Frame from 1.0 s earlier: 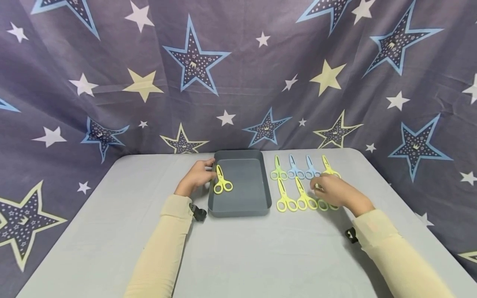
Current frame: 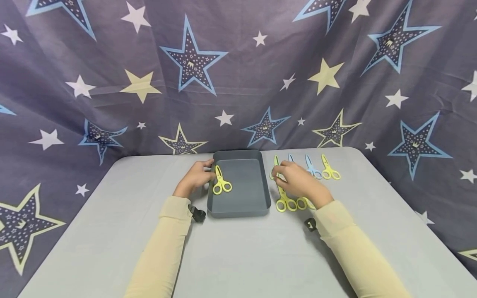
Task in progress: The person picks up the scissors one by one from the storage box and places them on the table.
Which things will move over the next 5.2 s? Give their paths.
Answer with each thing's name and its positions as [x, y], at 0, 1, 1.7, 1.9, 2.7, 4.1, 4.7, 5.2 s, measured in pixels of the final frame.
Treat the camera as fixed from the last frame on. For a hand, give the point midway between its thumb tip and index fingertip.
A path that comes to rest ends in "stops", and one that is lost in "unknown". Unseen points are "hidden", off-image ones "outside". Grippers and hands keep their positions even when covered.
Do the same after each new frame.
yellow craft scissors: [221, 181] [221, 181] [221, 181] [220, 180] [222, 180] [237, 184] [238, 185] [240, 190]
right hand: [268, 178] [232, 180] [217, 185] [215, 188] [213, 195] [230, 188] [229, 195] [231, 198]

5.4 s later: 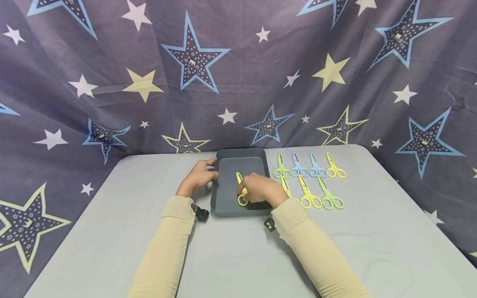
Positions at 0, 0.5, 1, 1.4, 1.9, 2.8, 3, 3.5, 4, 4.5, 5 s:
yellow craft scissors: [244, 190] [243, 189] [243, 189] [242, 189] [241, 187] [242, 182] [244, 178] [247, 174] [260, 169] [282, 166] [302, 166]
right hand: [235, 197] [235, 196] [236, 196] [236, 197] [233, 193] [235, 188] [236, 185] [239, 181] [252, 177] [272, 173] [292, 174]

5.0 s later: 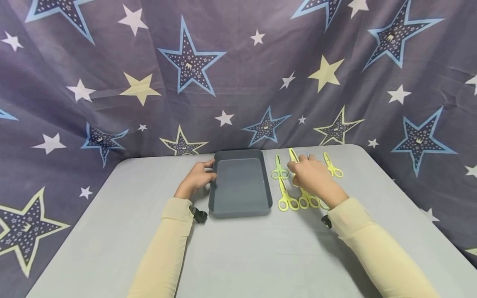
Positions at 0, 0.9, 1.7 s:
yellow craft scissors: [298, 166] [323, 172] [348, 186]
right hand: [289, 175] [313, 180] [336, 191]

